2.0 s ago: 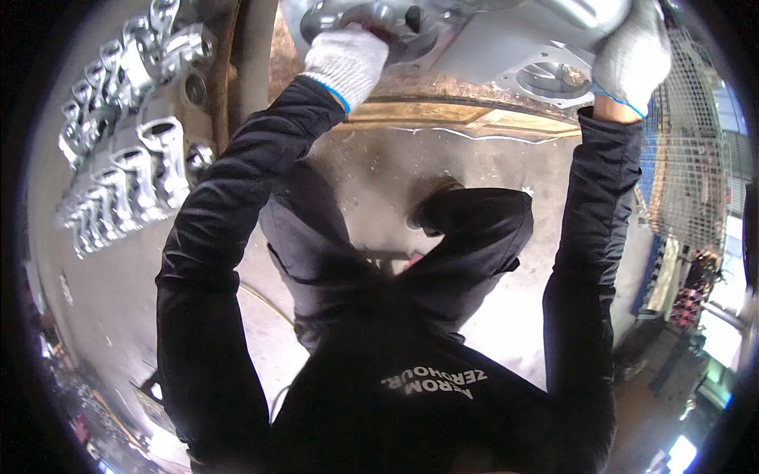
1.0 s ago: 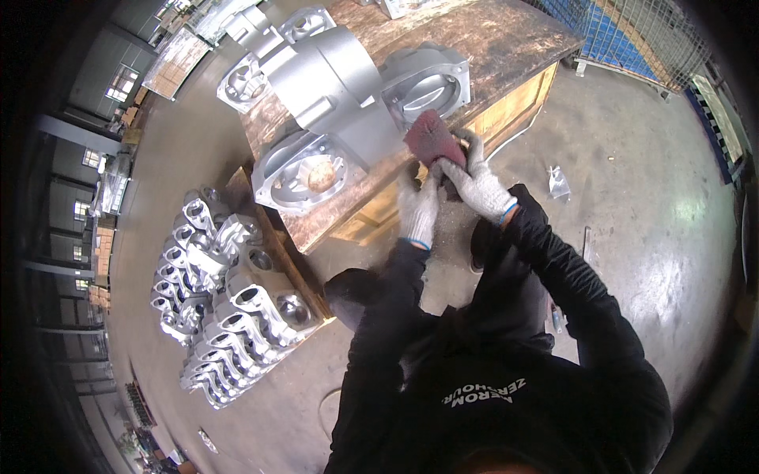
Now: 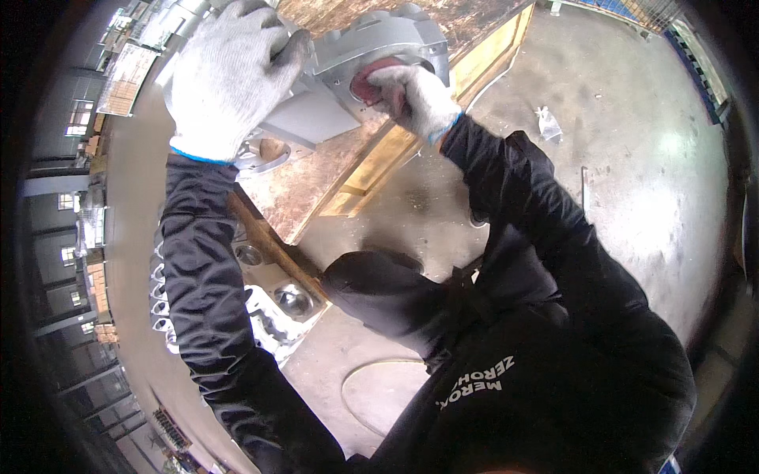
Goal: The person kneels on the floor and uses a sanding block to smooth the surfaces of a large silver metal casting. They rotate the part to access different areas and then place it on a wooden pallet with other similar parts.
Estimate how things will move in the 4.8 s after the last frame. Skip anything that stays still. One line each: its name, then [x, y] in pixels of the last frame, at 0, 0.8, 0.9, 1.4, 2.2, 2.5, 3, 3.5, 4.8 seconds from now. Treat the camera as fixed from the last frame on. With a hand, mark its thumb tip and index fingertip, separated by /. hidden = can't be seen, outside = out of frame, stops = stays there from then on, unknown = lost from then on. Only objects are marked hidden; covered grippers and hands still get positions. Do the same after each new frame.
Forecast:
large silver metal casting: [311, 85] [325, 84] [321, 86] [259, 108] [259, 108] [271, 128] [283, 95] [285, 81] [304, 89]
maroon abrasive sanding pad: [375, 83] [383, 81] [364, 92] [405, 89] [402, 78] [422, 72] [384, 96] hidden [501, 73]
left hand: [303, 39]/[284, 35] [304, 44]/[302, 24] [292, 50]/[290, 31] [370, 86]/[345, 50] [387, 69]/[390, 58] [430, 98]/[422, 83] [387, 90]/[389, 82] [400, 104]/[399, 97] [301, 148]/[252, 151]
right hand: [374, 74]/[369, 78] [385, 84]/[374, 81] [368, 99]/[365, 80] [408, 71]/[397, 75] outside [356, 15]/outside [368, 46]/[359, 24] [338, 29]/[337, 7] [495, 92]/[500, 70]

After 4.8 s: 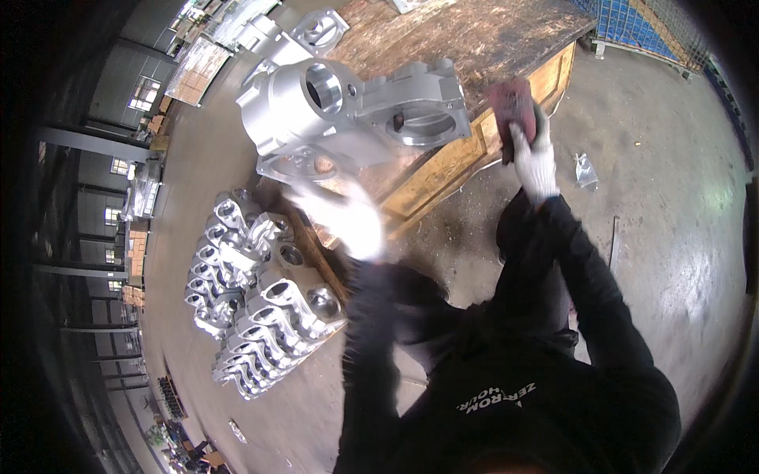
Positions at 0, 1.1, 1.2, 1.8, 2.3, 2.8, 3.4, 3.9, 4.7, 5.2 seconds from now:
large silver metal casting: [350, 118] [342, 126] [348, 125] [336, 129] [337, 124] [333, 131] [335, 124] [335, 120] [324, 129] [328, 119]
maroon abrasive sanding pad: [514, 113] [441, 141] [448, 143] [428, 164] hidden hidden [459, 106] [297, 131] [299, 122] [296, 132]
left hand: [343, 158]/[310, 155] [242, 80]/[240, 83] [245, 81]/[246, 82] [232, 86]/[234, 86] [239, 86]/[242, 84] [234, 89]/[236, 90] [247, 80]/[247, 78] [257, 75]/[248, 78] [252, 77]/[249, 79] [249, 82]/[248, 80]
right hand: [506, 130]/[514, 111] [465, 158]/[438, 153] [467, 161]/[443, 153] [445, 184]/[425, 166] [432, 152]/[424, 139] [448, 169]/[425, 165] [465, 137]/[454, 103] [297, 151]/[300, 132] [306, 115]/[302, 120] [299, 145]/[299, 128]

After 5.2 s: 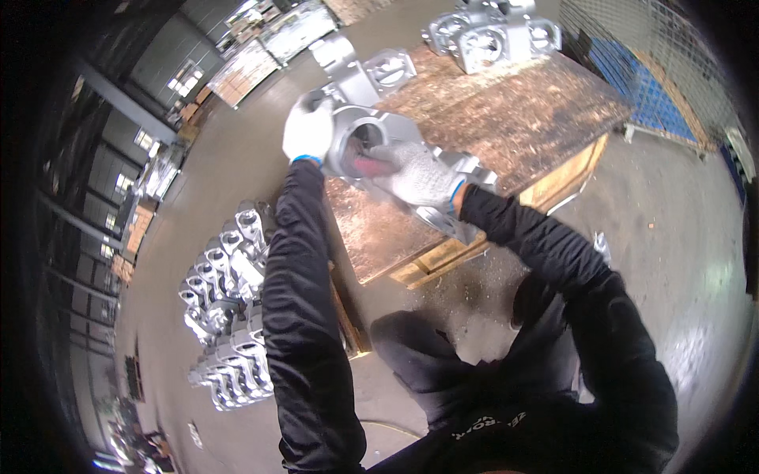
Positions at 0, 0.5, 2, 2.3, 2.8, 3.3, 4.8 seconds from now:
large silver metal casting: [391, 160] [401, 168] [348, 205] [361, 203] [378, 192] [369, 193] [369, 196]
maroon abrasive sanding pad: [371, 165] [452, 152] [457, 191] [466, 232] [397, 115] [398, 107] [434, 128]
left hand: [328, 99]/[324, 97] [321, 103]/[321, 99] [274, 114]/[282, 108] [300, 115]/[297, 117] [319, 106]/[318, 112] [310, 116]/[302, 111] [304, 112]/[303, 115]
right hand: [374, 178]/[373, 162] [482, 159]/[467, 150] [468, 211]/[460, 196] [478, 247]/[473, 231] [406, 127]/[402, 115] [416, 120]/[402, 106] [443, 142]/[438, 120]

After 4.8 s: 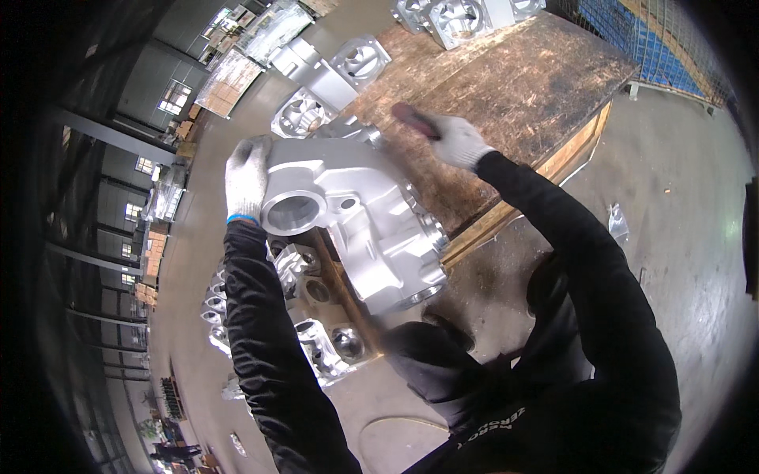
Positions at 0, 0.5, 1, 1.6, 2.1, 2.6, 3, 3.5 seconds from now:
large silver metal casting: [353, 213] [372, 202] [373, 202] [350, 187] [330, 226] [259, 225] [176, 241] [194, 217]
maroon abrasive sanding pad: [415, 121] [629, 296] hidden hidden hidden hidden hidden hidden
left hand: [263, 141]/[266, 141] [289, 138]/[284, 137] [303, 118]/[306, 131] [338, 130]/[341, 143] [335, 221]/[341, 219] [254, 212]/[276, 223] [175, 248]/[195, 252] [188, 222]/[196, 225]
right hand: [428, 135]/[418, 111] [628, 294]/[628, 295] [623, 212]/[636, 193] [401, 181]/[382, 225] [379, 207]/[383, 219] [247, 186]/[261, 209] [165, 210]/[172, 228] [193, 201]/[201, 212]

